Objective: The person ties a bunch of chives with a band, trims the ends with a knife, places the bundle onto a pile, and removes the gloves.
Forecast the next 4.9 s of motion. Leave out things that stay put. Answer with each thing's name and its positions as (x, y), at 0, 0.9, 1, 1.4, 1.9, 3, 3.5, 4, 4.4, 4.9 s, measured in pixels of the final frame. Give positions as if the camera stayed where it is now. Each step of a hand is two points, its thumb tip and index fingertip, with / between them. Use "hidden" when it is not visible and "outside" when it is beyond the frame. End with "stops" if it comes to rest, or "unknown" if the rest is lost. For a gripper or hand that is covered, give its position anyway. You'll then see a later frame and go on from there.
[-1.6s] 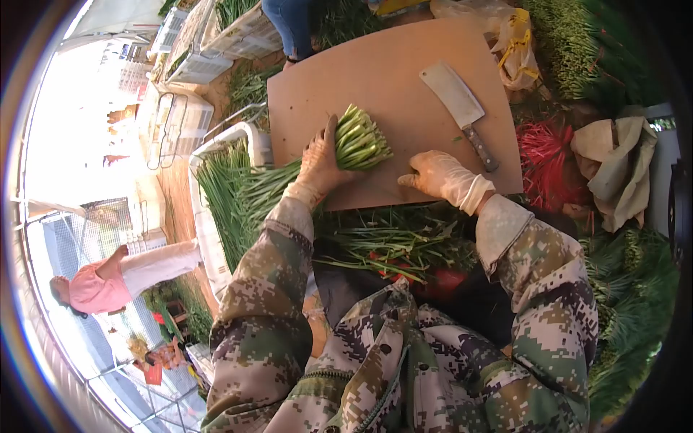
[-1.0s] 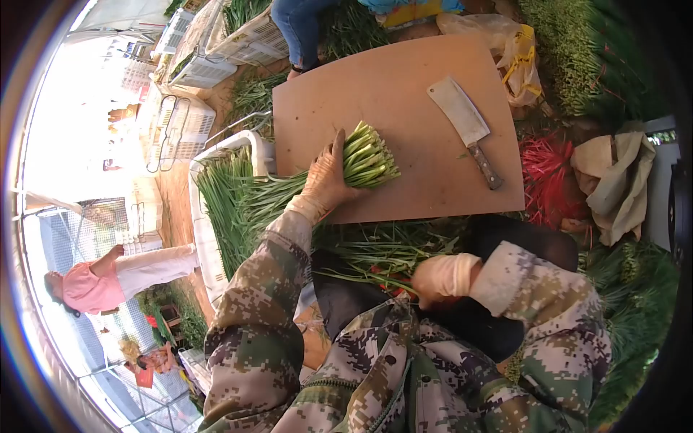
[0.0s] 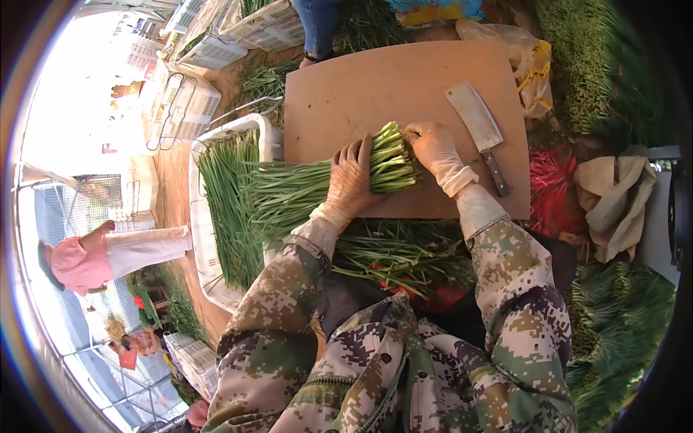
single chive stalk: hidden (623, 117) (619, 179) hidden hidden hidden hidden hidden hidden hidden
single chive stalk: hidden hidden hidden hidden hidden hidden hidden (423, 139) (440, 125) (431, 265)
left hand: (389, 188)/(366, 133) (384, 188)/(366, 133) (385, 188)/(366, 132) (387, 192)/(367, 135) (390, 192)/(364, 139) (408, 193)/(386, 123) (404, 189)/(383, 121) (406, 187)/(382, 124) (404, 192)/(381, 126) (395, 181)/(379, 128)

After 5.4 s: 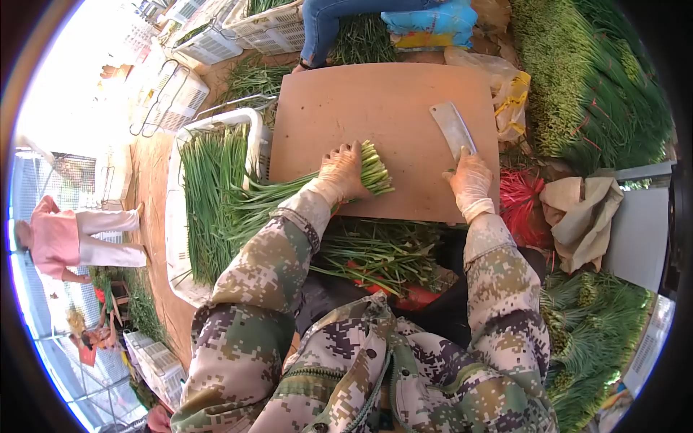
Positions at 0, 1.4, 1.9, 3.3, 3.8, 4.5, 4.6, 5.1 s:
bunch of chives with red band: (295, 195) (298, 204) (298, 205) (303, 200) (304, 201) (299, 202) (298, 202) (287, 222)
steel cleaver: (458, 141) (377, 153) (375, 162) (363, 143) (371, 152) (359, 141) (366, 144) (380, 144)
left hand: (367, 193)/(353, 148) (371, 182)/(353, 157) (369, 179)/(353, 155) (371, 175)/(353, 157) (376, 179)/(354, 157) (374, 179)/(351, 154) (374, 181)/(352, 155) (364, 200)/(346, 172)
right hand: (448, 172)/(466, 151) (403, 173)/(415, 185) (399, 183)/(413, 190) (387, 169)/(388, 174) (395, 181)/(396, 180) (388, 178)/(389, 175) (393, 175)/(395, 176) (390, 158)/(395, 159)

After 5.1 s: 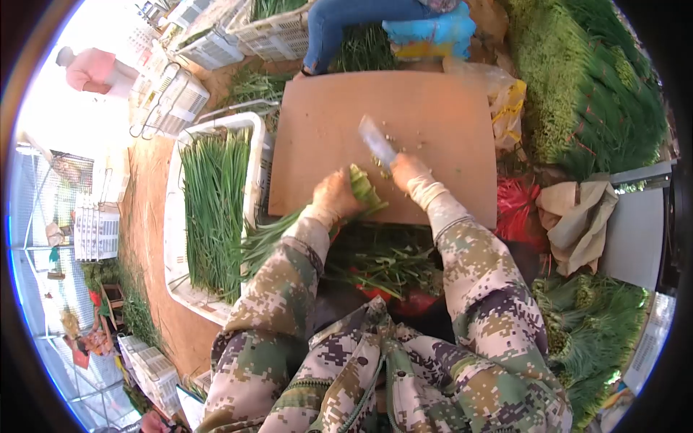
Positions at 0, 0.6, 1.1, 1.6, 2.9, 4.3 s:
bunch of chives with red band: (290, 224) (297, 222) (294, 239) (255, 257) (231, 278) (296, 355)
steel cleaver: (382, 149) (384, 195) (372, 181) (432, 132) (458, 159) (465, 174)
left hand: (367, 203)/(349, 176) (367, 202)/(346, 175) (358, 217)/(345, 182) (256, 260)/(227, 207) (140, 247)/(144, 223) (363, 343)/(341, 269)
right hand: (391, 163)/(396, 164) (395, 211)/(403, 216) (384, 198)/(390, 200) (433, 136)/(439, 139) (469, 182)/(473, 174) (359, 251)/(354, 227)

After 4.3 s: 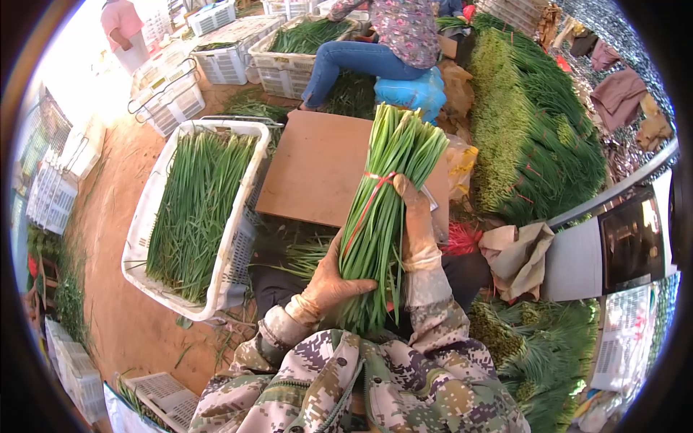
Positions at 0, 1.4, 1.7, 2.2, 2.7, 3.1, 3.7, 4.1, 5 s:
bunch of chives with red band: (382, 211) (434, 208) (448, 211) (400, 247) (638, 85) (638, 85) hidden hidden hidden
left hand: (372, 290)/(351, 233) (349, 193)/(323, 141) (395, 284)/(382, 239) (334, 306)/(322, 281) (599, 77)/(578, 15) (249, 263)/(247, 259) (225, 265)/(217, 259) (226, 278)/(216, 280) (369, 260)/(363, 246)
right hand: (401, 178)/(388, 177) (443, 169)/(425, 167) (436, 177)/(421, 175) (397, 245)/(382, 244) (521, 128)/(533, 117) (488, 313)/(486, 312) (521, 275)/(515, 270) (425, 218)/(415, 220) (365, 171)/(348, 175)

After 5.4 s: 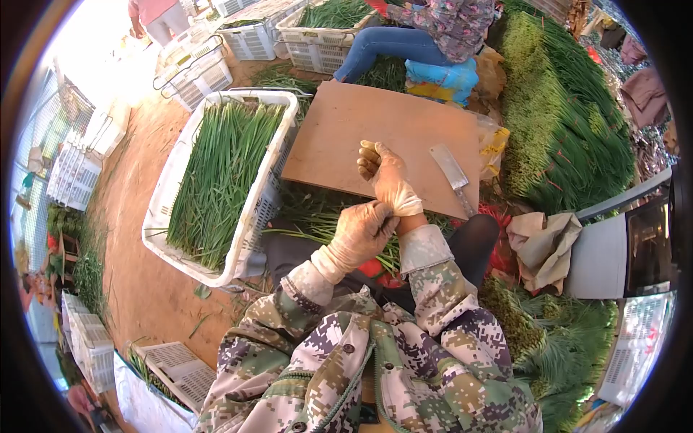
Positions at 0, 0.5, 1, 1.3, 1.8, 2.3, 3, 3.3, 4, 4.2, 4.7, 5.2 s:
left hand: (395, 220)/(389, 216) (382, 212)/(376, 206) (387, 232)/(375, 229) (362, 235)/(357, 222) (352, 224)/(346, 220) (357, 229)/(349, 225) (367, 230)/(369, 237) (361, 235)/(363, 235) (369, 240)/(370, 231) (365, 231)/(364, 228) (344, 218)/(347, 210) (357, 241)/(356, 230)
right hand: (379, 143)/(365, 144) (370, 164)/(363, 162) (351, 193)/(348, 195) (348, 204)/(340, 204) (360, 197)/(361, 197) (373, 211)/(368, 212) (365, 194)/(358, 201) (369, 189)/(356, 193) (362, 202)/(360, 212) (364, 198)/(367, 192) (346, 194)/(344, 189) (343, 238)/(351, 232)

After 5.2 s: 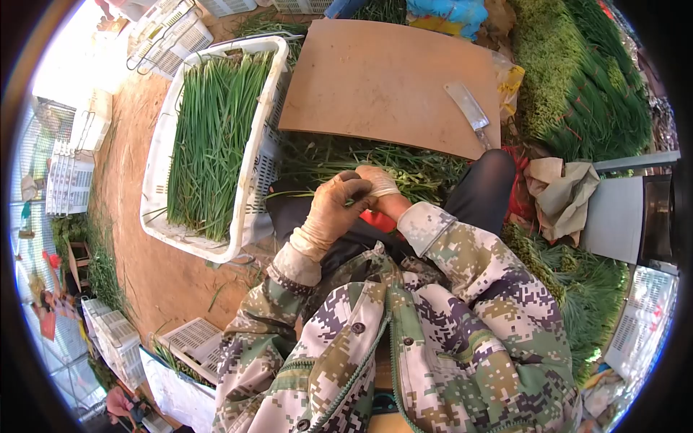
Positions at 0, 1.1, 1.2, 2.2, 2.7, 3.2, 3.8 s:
left hand: (371, 199)/(368, 187) (379, 212)/(371, 208) (385, 212)/(378, 205) (392, 181)/(388, 193) (378, 177)/(375, 172) (362, 178)/(355, 174) (337, 180)/(336, 175)
right hand: (353, 192)/(361, 184) (373, 219)/(377, 215) (377, 224)/(375, 214) (404, 122)/(378, 117) (374, 141)/(377, 127) (366, 152)/(363, 142) (356, 145)/(363, 113)

